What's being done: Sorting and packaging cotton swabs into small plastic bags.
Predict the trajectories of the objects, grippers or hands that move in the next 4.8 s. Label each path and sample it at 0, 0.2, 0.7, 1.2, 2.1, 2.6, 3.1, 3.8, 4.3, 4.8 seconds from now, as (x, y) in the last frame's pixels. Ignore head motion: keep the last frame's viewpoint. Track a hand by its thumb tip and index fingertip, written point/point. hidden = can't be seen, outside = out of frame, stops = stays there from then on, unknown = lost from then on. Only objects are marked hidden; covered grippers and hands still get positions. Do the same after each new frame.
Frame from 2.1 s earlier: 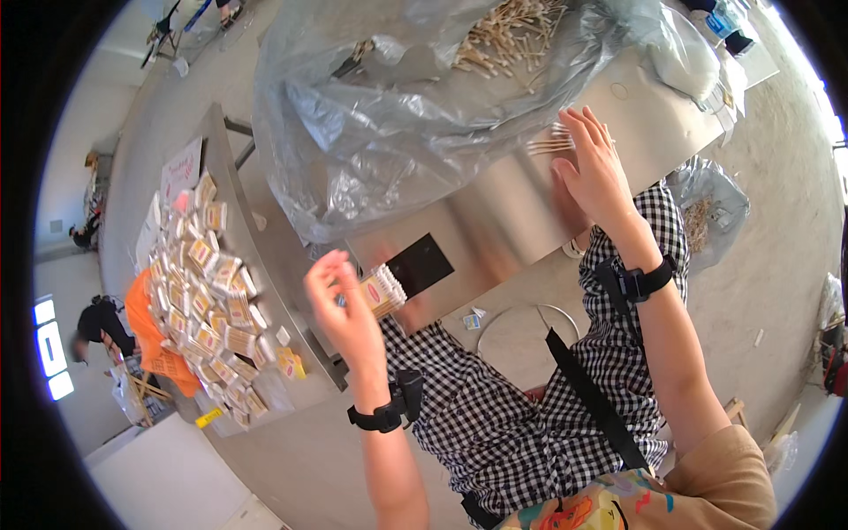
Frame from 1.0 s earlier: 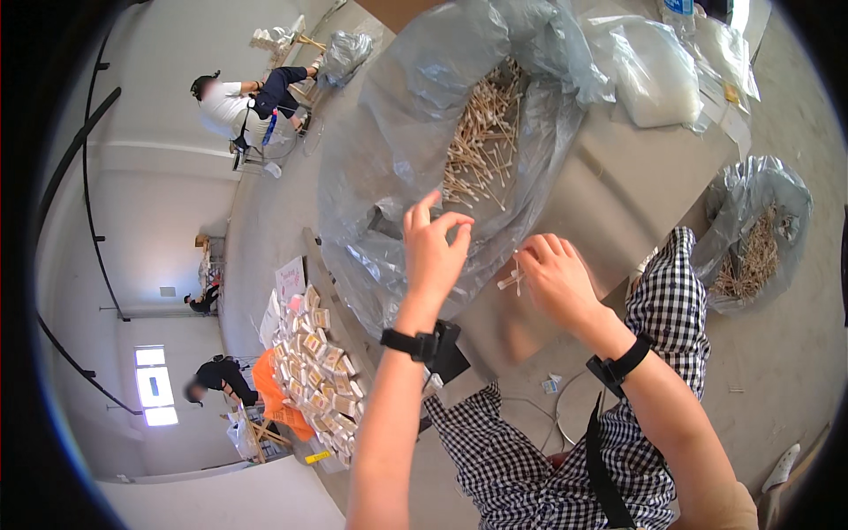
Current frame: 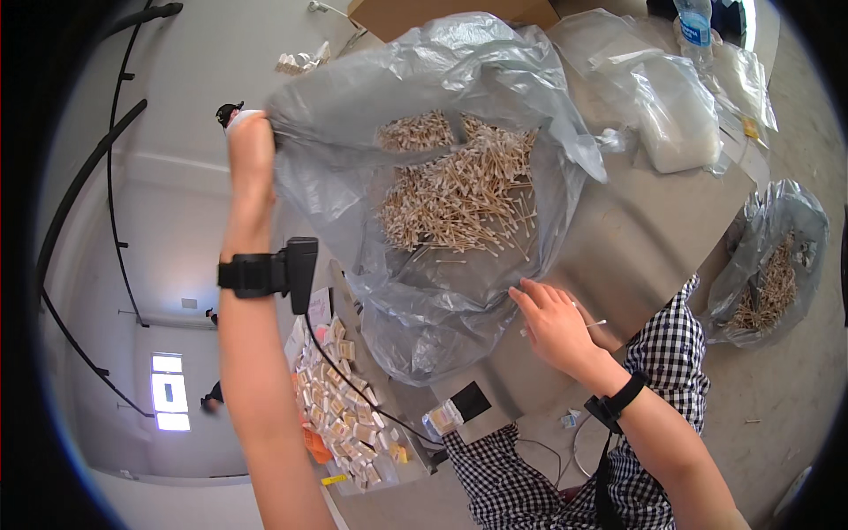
large grey plastic bag of cotton swabs: (435, 192) (387, 188) (482, 238) (444, 233) (455, 183) (418, 178) (411, 185) (421, 199) stops
left hand: (266, 119)/(285, 124) (172, 127)/(208, 106) (370, 330)/(395, 323) (488, 295)/(496, 276) (301, 49)/(308, 41) (255, 47)/(262, 37) (475, 352)/(481, 307) (396, 283)/(394, 275) (475, 406)/(467, 378) (549, 331)/(543, 315)
right hand: (532, 325)/(517, 292) (533, 324)/(518, 288) (558, 290)/(532, 264) (534, 150)/(485, 161) (566, 232)/(562, 212) (527, 216)/(534, 170) (527, 220)/(527, 176) (546, 256)/(538, 215) (583, 326)/(567, 312) (573, 321)/(563, 304)

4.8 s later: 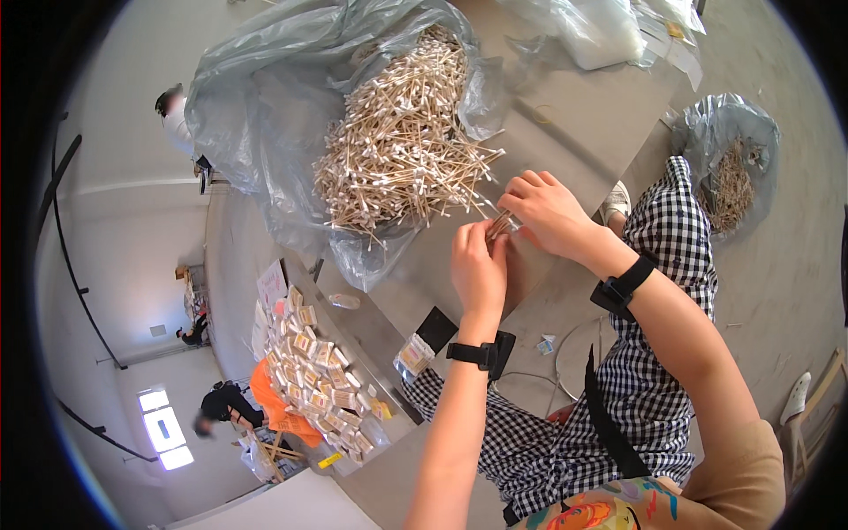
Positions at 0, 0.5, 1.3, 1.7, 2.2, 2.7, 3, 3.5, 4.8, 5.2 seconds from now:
small bunch of cotton swabs: (501, 225) (493, 236) (498, 249) (518, 200) (519, 198) (524, 194) (496, 213) (492, 204) (487, 250) (490, 240)
left hand: (501, 240)/(491, 224) (490, 253)/(485, 248) (483, 255)/(472, 248) (455, 276)/(444, 265) (458, 278)/(446, 267) (453, 273)/(442, 263) (477, 209)/(465, 191) (493, 211)/(482, 191) (493, 270)/(473, 249) (481, 258)/(477, 250)
right hand: (523, 225)/(509, 208) (544, 201)/(537, 199) (516, 245)/(512, 239) (535, 199)/(532, 196) (552, 262)/(531, 192) (550, 192)/(549, 186) (525, 209)/(521, 203) (516, 231)/(512, 225) (512, 236)/(482, 226) (510, 222)/(500, 217)

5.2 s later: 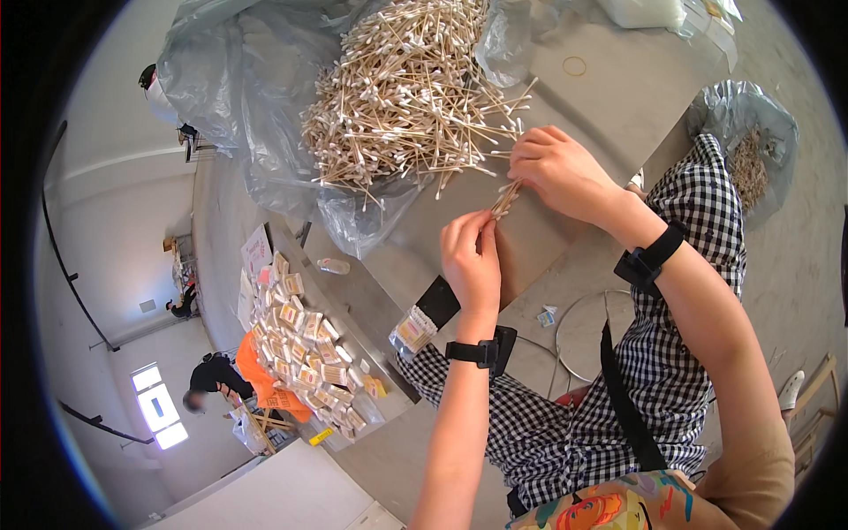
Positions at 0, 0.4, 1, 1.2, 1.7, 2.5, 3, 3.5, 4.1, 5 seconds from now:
small bunch of cotton swabs: (504, 203) (499, 239) (499, 216) (493, 206) (505, 237) (504, 251) (489, 242) (484, 242) (477, 222) (485, 229)
left hand: (492, 223)/(489, 214) (486, 255)/(484, 247) (526, 212)/(484, 181) (531, 204)/(475, 177) (546, 240)/(489, 212) (538, 246)/(466, 228) (514, 248)/(448, 223) (514, 269)/(450, 239) (494, 234)/(451, 200) (472, 252)/(461, 239)
right hand: (528, 184)/(517, 178) (524, 173)/(522, 171) (559, 141)/(543, 124) (557, 155)/(526, 129) (528, 157)/(517, 140) (504, 208)/(505, 204) (521, 209)/(499, 190) (577, 162)/(573, 164) (549, 245)/(544, 242) (521, 208)/(512, 202)

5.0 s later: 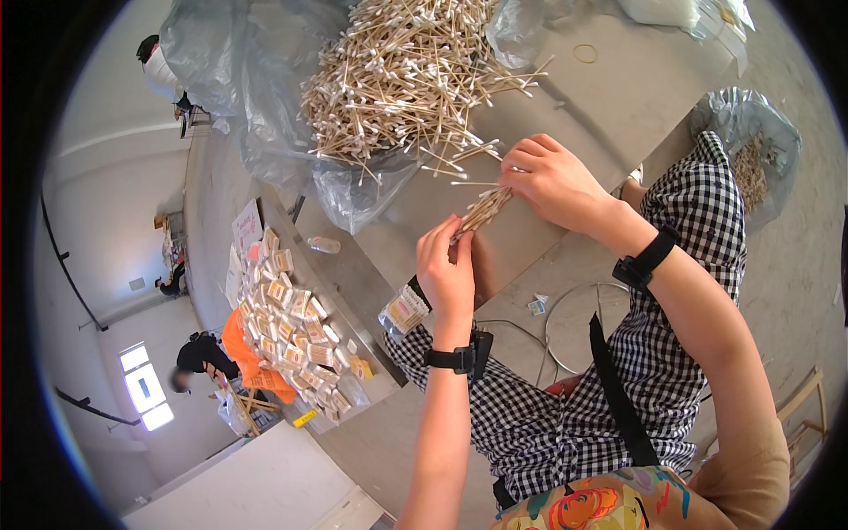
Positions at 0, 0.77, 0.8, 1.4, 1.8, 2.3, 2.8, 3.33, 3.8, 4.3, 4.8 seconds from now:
small bunch of cotton swabs: (484, 211) (503, 234) (509, 231) (498, 204) (496, 195) (500, 212) (480, 195) (496, 227) (486, 199) (491, 210) (505, 218)
left hand: (468, 234)/(458, 219) (485, 255)/(479, 245) (490, 252)/(484, 242) (534, 219)/(481, 182) (547, 214)/(479, 187) (548, 219)/(480, 193) (527, 206)/(462, 178) (533, 249)/(468, 209) (534, 215)/(470, 180) (543, 247)/(477, 207) (540, 237)/(483, 203)
right hand: (521, 192)/(512, 185) (524, 159)/(517, 158) (520, 166)/(512, 163) (527, 171)/(517, 152) (531, 154)/(523, 138) (523, 167)/(514, 152) (521, 169)/(512, 153) (526, 171)/(514, 154) (527, 163)/(518, 149) (526, 162)/(516, 149) (530, 156)/(522, 145)

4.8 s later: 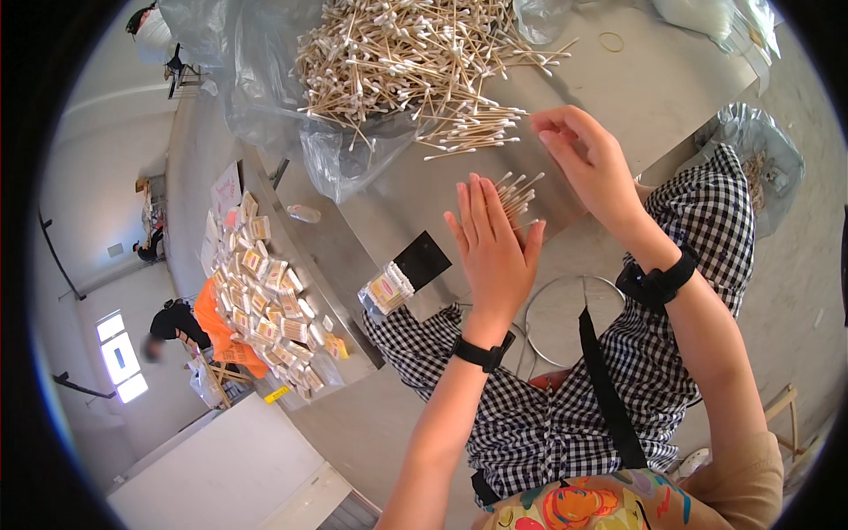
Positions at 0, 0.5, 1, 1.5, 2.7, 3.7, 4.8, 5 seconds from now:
left hand: (540, 224)/(484, 181) (473, 216)/(441, 187) (427, 226)/(426, 189) (491, 206)/(448, 175) unknown
right hand: (544, 137)/(536, 125) (555, 118)/(531, 122) (532, 144)/(505, 138) (545, 132)/(513, 127) (546, 189)/(544, 199) (547, 177)/(535, 187) (537, 172)/(524, 174) (533, 167)/(519, 168)

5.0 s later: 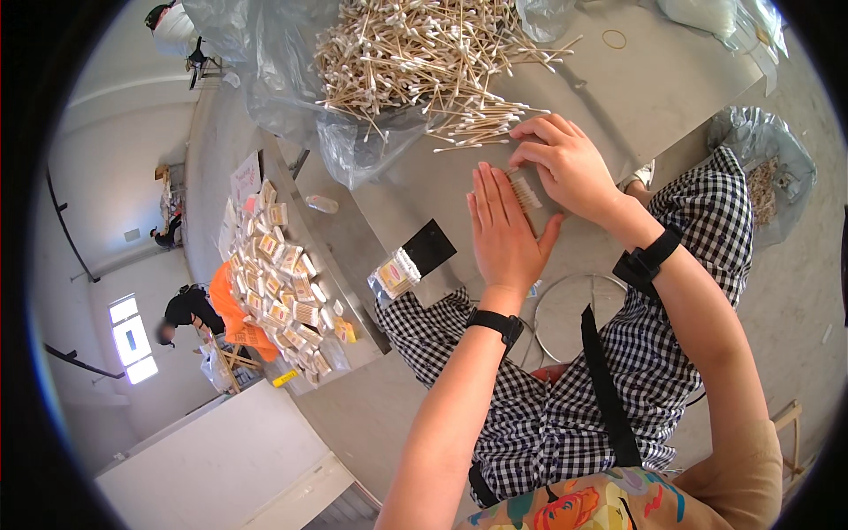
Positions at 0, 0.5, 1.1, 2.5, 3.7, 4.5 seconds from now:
small bunch of cotton swabs: (513, 193) (505, 198) (519, 200) (456, 237) (425, 264) (411, 267)
left hand: (559, 215)/(493, 170) (466, 180)/(449, 150) (498, 221)/(493, 186) (401, 255)/(408, 223) (388, 246)/(411, 262) (355, 257)/(363, 256)
right hand: (538, 161)/(524, 161) (543, 142)/(526, 139) (535, 155)/(520, 141) (457, 207)/(426, 178) (412, 234)/(385, 210) (441, 217)/(430, 185)

